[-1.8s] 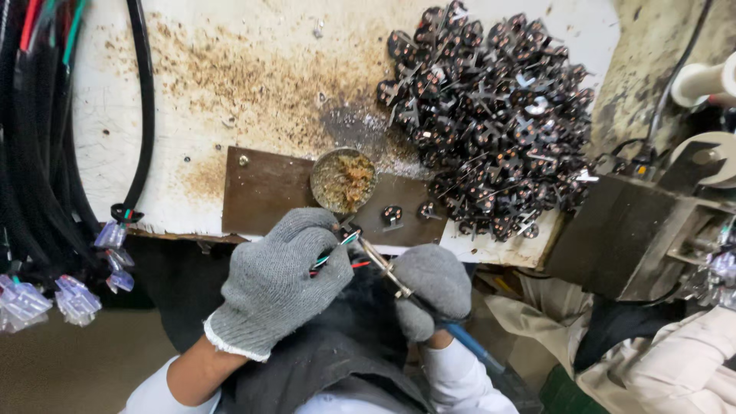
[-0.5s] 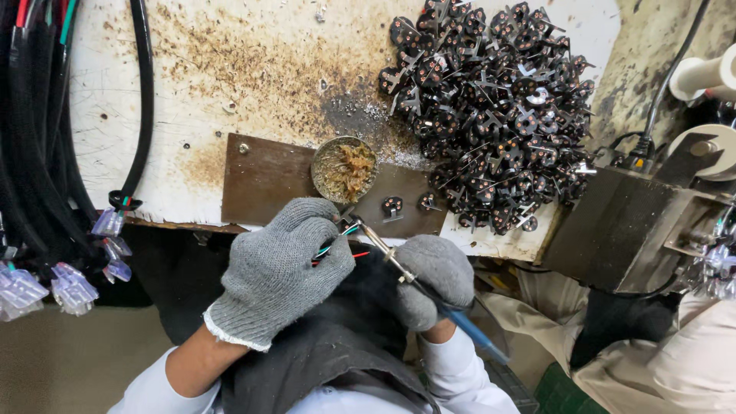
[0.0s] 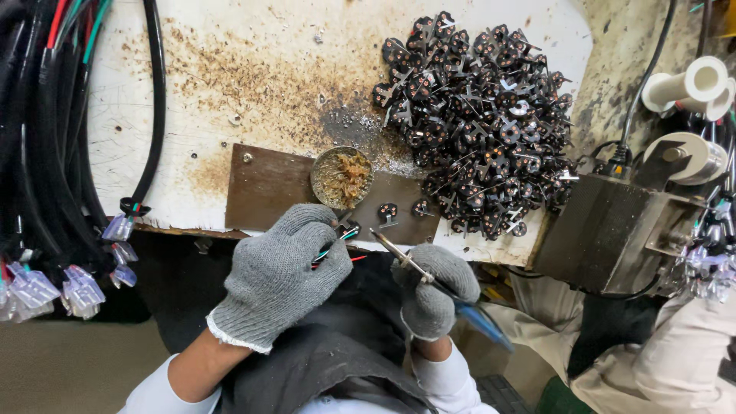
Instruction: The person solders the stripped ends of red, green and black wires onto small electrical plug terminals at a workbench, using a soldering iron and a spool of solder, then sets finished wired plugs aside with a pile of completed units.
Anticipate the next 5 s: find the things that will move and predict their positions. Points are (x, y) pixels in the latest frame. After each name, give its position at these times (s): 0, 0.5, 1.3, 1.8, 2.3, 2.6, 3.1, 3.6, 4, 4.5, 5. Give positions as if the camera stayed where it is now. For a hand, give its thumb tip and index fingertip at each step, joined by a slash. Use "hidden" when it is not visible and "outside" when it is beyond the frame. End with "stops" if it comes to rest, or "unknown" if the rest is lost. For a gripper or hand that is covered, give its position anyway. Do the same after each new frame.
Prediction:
blue-handled soldering iron: (443, 289) (437, 244) (456, 252) (438, 269) (440, 264) (457, 230) (439, 227) (388, 246) (394, 250) (392, 244) (382, 243)
black sleeved cable with colored wires: (317, 259) (323, 239) (342, 257) (329, 287) (359, 270) (331, 247) (314, 202) (299, 250) (316, 219) (305, 229) (311, 218)
small round black plug terminal: (350, 228) (358, 203) (359, 220) (374, 245) (374, 244) (371, 219) (356, 186) (364, 223) (359, 211) (351, 205) (349, 199)
small round black plug terminal: (388, 212) (401, 195) (417, 186) stops
left hand: (345, 233)/(335, 224) (353, 223)/(339, 214) (361, 279)/(356, 247) (367, 284)/(360, 270) (373, 289)/(369, 266) (362, 235)/(353, 226) (347, 194)/(334, 189) (338, 229)/(338, 216) (349, 200)/(335, 200) (340, 213)/(330, 208) (341, 200)/(321, 203)
right hand: (422, 269)/(413, 256) (413, 238)/(444, 194) (442, 247)/(437, 244) (382, 283)/(426, 254) (389, 272)/(444, 235) (404, 229)/(465, 201) (393, 211)/(400, 206) (337, 235)/(356, 216) (348, 226)/(369, 211) (355, 217)/(368, 211) (352, 210)/(362, 201)

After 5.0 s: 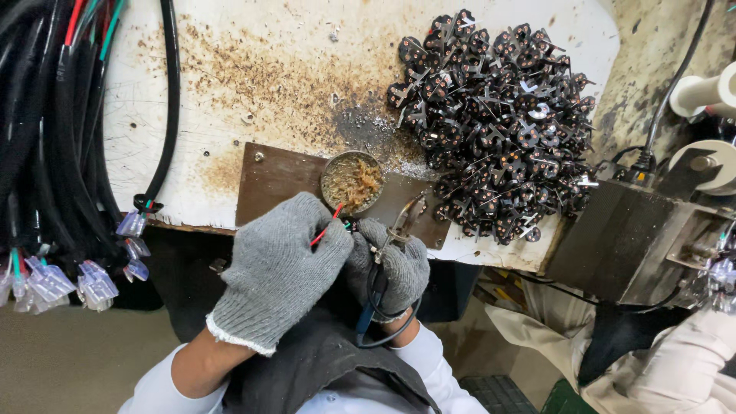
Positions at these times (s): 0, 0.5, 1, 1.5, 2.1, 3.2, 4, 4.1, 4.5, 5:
blue-handled soldering iron: (378, 265) (376, 255) (375, 260) (376, 265) (437, 285) (429, 286) (411, 305) (408, 302) (424, 293) (430, 287)
black sleeved cable with colored wires: (315, 240) (305, 243) (303, 255) (316, 259) (327, 252) (327, 252) (330, 250) stops
left hand: (342, 226)/(324, 228) (333, 223)/(323, 225) (334, 240)/(324, 232) (344, 251)/(333, 241) (346, 245)/(330, 246) (350, 243)/(332, 244) stops
right hand: (352, 233)/(361, 225) (357, 223)/(362, 223) (355, 227)/(361, 234) (363, 230)/(362, 231) (399, 273)/(400, 260) (396, 281)/(401, 254) (383, 300)/(388, 270) (379, 300)/(386, 270) (387, 274)/(388, 261) (390, 273)/(393, 258)

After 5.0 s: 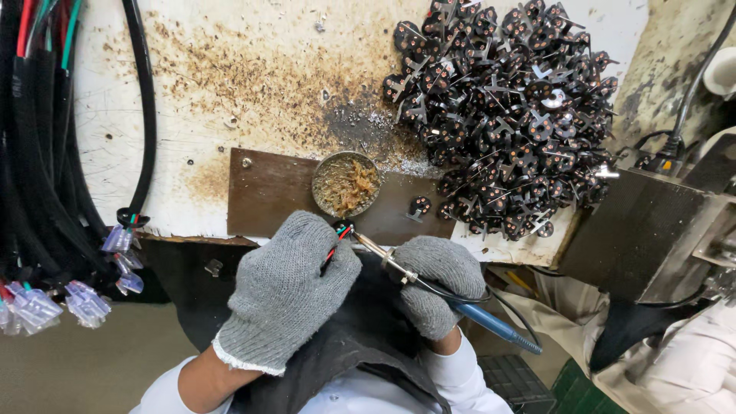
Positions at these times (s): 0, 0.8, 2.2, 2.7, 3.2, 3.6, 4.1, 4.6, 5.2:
blue-handled soldering iron: (437, 291) (482, 284) (441, 275) (455, 282) (419, 252) (421, 267) (419, 261) (475, 275) (420, 319)
black sleeved cable with colored wires: (329, 255) (326, 260) (325, 238) (311, 247) (305, 253) (286, 280) hidden hidden hidden
small round black plug terminal: (344, 229) (341, 238) (354, 214) (333, 224) (322, 225) (335, 231) hidden hidden hidden
small round black plug terminal: (420, 207) (420, 207) (400, 224) (371, 219) stops
small round black plug terminal: (449, 210) (449, 210) hidden (438, 226) hidden hidden hidden hidden hidden
left hand: (350, 250)/(330, 250) (345, 251)/(328, 253) (349, 226)/(327, 230) (330, 239)/(309, 242) (320, 242)/(302, 248) (304, 281)/(270, 247) unknown
right hand: (394, 278)/(397, 260) (458, 278)/(488, 240) (414, 244)/(418, 227) (426, 240)/(454, 234) (420, 223)/(422, 208) (411, 251)/(406, 231) (401, 256)/(408, 239) (440, 263)/(482, 227) (382, 326)/(404, 296)

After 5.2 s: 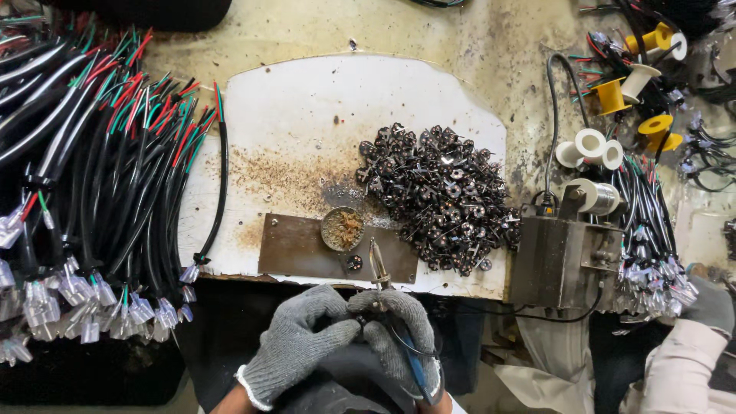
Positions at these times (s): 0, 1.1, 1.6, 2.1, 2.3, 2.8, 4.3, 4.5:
blue-handled soldering iron: (394, 322) (417, 281) (407, 278) (400, 288) (411, 298) (427, 300) (419, 300) (414, 299)
black sleeved cable with colored wires: (223, 178) (223, 178) (223, 178) (223, 178) (223, 178) (230, 197) (352, 320) (346, 321)
right hand: (368, 335)/(381, 303) (397, 259)/(405, 251) (389, 259)/(396, 252) (393, 265)/(397, 257) (397, 270)/(396, 256) (410, 276)/(421, 263) (379, 308)/(403, 275) (376, 307)/(401, 272)

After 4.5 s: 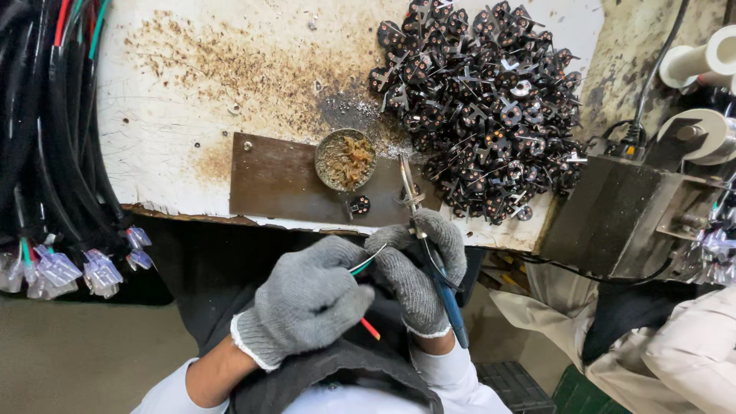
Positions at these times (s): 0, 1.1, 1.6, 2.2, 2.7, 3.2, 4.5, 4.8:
blue-handled soldering iron: (431, 253) (443, 244) (422, 250) (439, 266) (428, 274) (421, 284) (405, 283) (406, 279)
black sleeved cable with colored wires: (343, 282) (310, 223) (311, 225) (311, 237) (312, 238) (318, 243) (320, 237) (320, 237)
small round black plug terminal: (360, 205) (360, 205) (360, 205) (347, 210) stops
left hand: (370, 295)/(358, 287) (332, 209)/(326, 208) (337, 209)/(326, 204) (339, 231)/(332, 216) (343, 232)/(332, 217) (347, 237)/(334, 228) stops
right hand: (382, 258)/(418, 218) (425, 248)/(444, 210) (399, 226)/(401, 216) (407, 243)/(404, 235) (388, 266)/(395, 243) (386, 275)/(391, 254) (381, 274)/(392, 250) (376, 273)/(387, 248)

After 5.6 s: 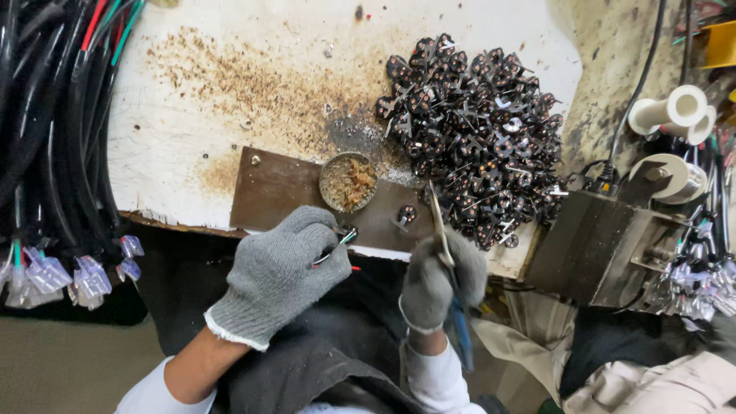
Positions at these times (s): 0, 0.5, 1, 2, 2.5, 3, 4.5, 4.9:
blue-handled soldering iron: (450, 274) (416, 255) (414, 257) (405, 284) (412, 258) (387, 275) (369, 268) (412, 291)
black sleeved cable with colored wires: (319, 260) (297, 264) (259, 254) (334, 268) (304, 224) (289, 260) (311, 252) (315, 253)
small round black plug terminal: (346, 232) (326, 236) (291, 220) (349, 247) (342, 241) (335, 236) stops
small round black plug terminal: (406, 214) (402, 221) (388, 221) (407, 207) stops
left hand: (349, 255)/(331, 245) (319, 250)/(303, 249) (290, 242)/(276, 239) (348, 290)/(346, 274) (332, 223)/(320, 221) (332, 243)/(322, 241) (333, 248)/(319, 242) (335, 251)/(321, 239)
right hand: (448, 260)/(452, 244) (403, 226)/(416, 214) (397, 228)/(418, 212) (363, 276)/(378, 260) (388, 243)/(401, 231) (353, 260)/(369, 252) (345, 246)/(363, 241) (380, 280)/(380, 260)

